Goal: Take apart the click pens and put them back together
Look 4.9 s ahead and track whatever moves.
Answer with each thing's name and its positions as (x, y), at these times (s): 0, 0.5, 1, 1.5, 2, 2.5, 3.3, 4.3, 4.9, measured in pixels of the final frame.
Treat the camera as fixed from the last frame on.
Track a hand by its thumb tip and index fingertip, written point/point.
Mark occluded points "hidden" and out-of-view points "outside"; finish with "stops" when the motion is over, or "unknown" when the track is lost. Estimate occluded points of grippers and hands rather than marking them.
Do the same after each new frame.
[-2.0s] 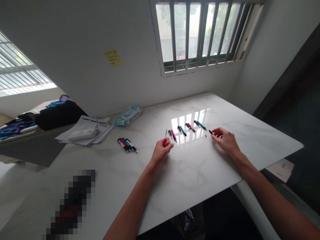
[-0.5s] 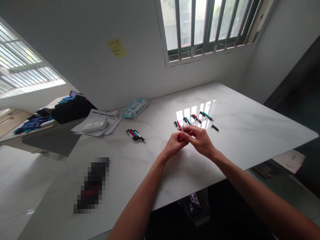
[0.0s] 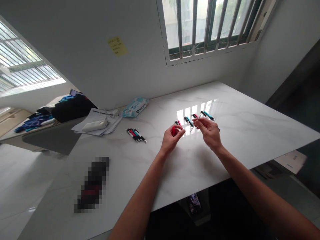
red click pen barrel: (174, 131) (175, 132) (167, 128) (167, 129) (168, 129) (175, 132) (181, 133) (177, 135) (177, 132)
thin ink refill: (193, 122) (188, 132) (213, 121) (222, 132) (222, 132) (223, 133) stops
left hand: (187, 131)/(183, 132) (188, 132)/(186, 132) (181, 127)/(177, 127) (181, 128)/(177, 128) (182, 128)/(178, 128) (189, 135)/(185, 133) (190, 136)/(189, 134) (180, 130)/(185, 129) (181, 127)/(178, 124)
right hand: (195, 121)/(192, 122) (186, 135)/(185, 136) (212, 126)/(214, 125) (225, 133)/(224, 132) (223, 134)/(221, 133) (202, 140)/(198, 130) (193, 143)/(188, 137) (217, 131)/(212, 129) (193, 138)/(191, 136)

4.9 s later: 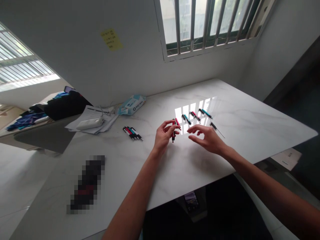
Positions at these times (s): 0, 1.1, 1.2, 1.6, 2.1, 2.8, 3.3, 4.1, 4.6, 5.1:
red click pen barrel: (174, 130) (180, 123) (180, 123) (197, 115) (228, 127) (218, 126) stops
left hand: (178, 125)/(175, 122) (177, 126)/(175, 126) (177, 126)/(175, 126) (177, 127)/(173, 127) (175, 126)/(174, 123) (176, 126)/(175, 124) (183, 131)/(179, 131) (188, 141)/(186, 140) (186, 137)/(186, 131) (182, 134)/(182, 130)
right hand: (190, 137)/(188, 134) (183, 118)/(182, 118) (183, 117)/(182, 117) (204, 117)/(204, 114) (233, 130)/(233, 129) (222, 129)/(220, 129) (215, 128)/(213, 127) (188, 140)/(186, 138) (205, 131)/(203, 126) (220, 131)/(216, 130)

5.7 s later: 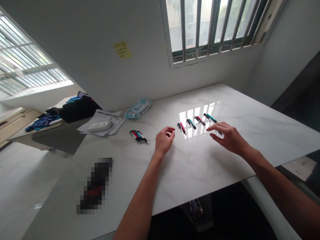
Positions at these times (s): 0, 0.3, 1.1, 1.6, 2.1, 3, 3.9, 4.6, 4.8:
silver click pen barrel: (143, 137) (143, 137) (151, 136) (170, 128) (182, 130) (182, 129) (174, 134) (172, 137) (174, 139)
black pen grip: (146, 141) (147, 140) (151, 140) (161, 136) (180, 131) (179, 128) (177, 130) stops
small silver pen tip: hidden hidden hidden hidden hidden (179, 128) (202, 125) (206, 130) (207, 131)
left hand: (174, 133)/(175, 131) (156, 137)/(162, 131) (147, 140)/(152, 139) (165, 127)/(167, 123) (177, 134)/(177, 132) (175, 132)/(174, 130) (175, 132)/(176, 133) (179, 137)/(175, 139) (177, 141)/(174, 142)
right hand: (212, 134)/(207, 132) (182, 128)/(177, 131) (181, 128)/(177, 131) (178, 128)/(180, 127) (176, 128)/(187, 134) (177, 127)/(177, 128) (203, 126)/(201, 127) (179, 132)/(189, 130) (166, 132)/(181, 136)

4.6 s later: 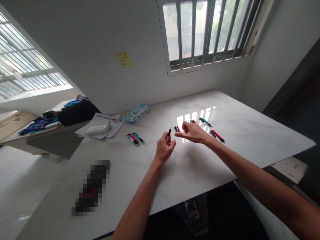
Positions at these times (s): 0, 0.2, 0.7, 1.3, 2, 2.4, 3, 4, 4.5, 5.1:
black pen grip: (169, 132) (171, 133) (175, 136) (170, 133) (169, 134) (168, 133) (168, 133) (169, 130) (176, 120) (205, 130)
left hand: (175, 140)/(171, 141) (174, 144)/(171, 145) (176, 145)/(173, 148) (174, 143)/(172, 145) (175, 143)/(172, 145) (174, 142)/(171, 146) (175, 143)/(169, 146) stops
right hand: (175, 135)/(185, 133) (163, 135)/(177, 139) (165, 138)/(175, 142) (168, 138)/(165, 134) (168, 139)/(164, 132) (168, 139)/(164, 130) (168, 139)/(164, 131) (169, 135)/(168, 130) (177, 121)/(176, 119) (205, 132)/(203, 129)

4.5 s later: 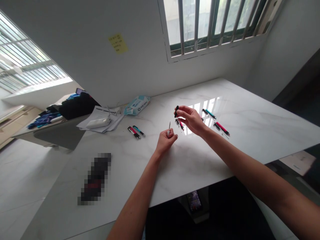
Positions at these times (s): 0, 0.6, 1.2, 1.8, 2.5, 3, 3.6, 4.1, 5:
silver click pen barrel: (169, 134) (169, 133) (169, 133) (172, 135) (167, 132) (160, 131) (170, 134) (174, 137) (196, 126)
black pen grip: (177, 111) (208, 122) (206, 129) stops
thin ink refill: (170, 126) (169, 126) (170, 125) (172, 128) (177, 130) (180, 130) (211, 130) (212, 135) (213, 133)
left hand: (178, 136)/(168, 138) (179, 136)/(168, 137) (179, 136)/(169, 138) (182, 136)/(176, 139) (181, 130)/(179, 129) (172, 126)/(171, 126) (180, 133)/(177, 133) (180, 138)/(180, 137) (198, 127)/(199, 125)
right hand: (177, 112)/(176, 110) (208, 124)/(206, 121) (207, 126)/(204, 125) (172, 133)/(170, 131) (177, 131)/(177, 131) (181, 135)/(182, 133) (212, 127)/(210, 129) (215, 141)/(213, 141) (213, 139)/(210, 139)

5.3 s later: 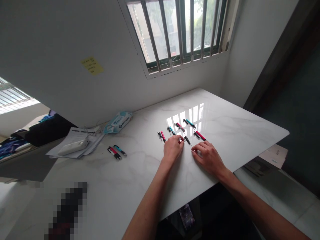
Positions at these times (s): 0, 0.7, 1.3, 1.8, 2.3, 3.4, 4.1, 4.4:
silver click pen barrel: (180, 139) (181, 138) (183, 140) (179, 137) (185, 142) (184, 139) (195, 141) (194, 143)
left hand: (182, 141)/(184, 141) (182, 140)/(182, 140) (184, 140)/(185, 141) (185, 133)/(189, 134) (179, 139)/(180, 136) (180, 144)/(179, 142) (182, 145)/(182, 144) (182, 145)/(182, 143)
right hand: (194, 151)/(192, 152) (195, 151)/(192, 151) (196, 151)/(192, 151) (195, 150)/(193, 148) (187, 147)/(189, 146) (188, 137)/(189, 135) (201, 145)/(200, 144) (197, 145)/(198, 145)

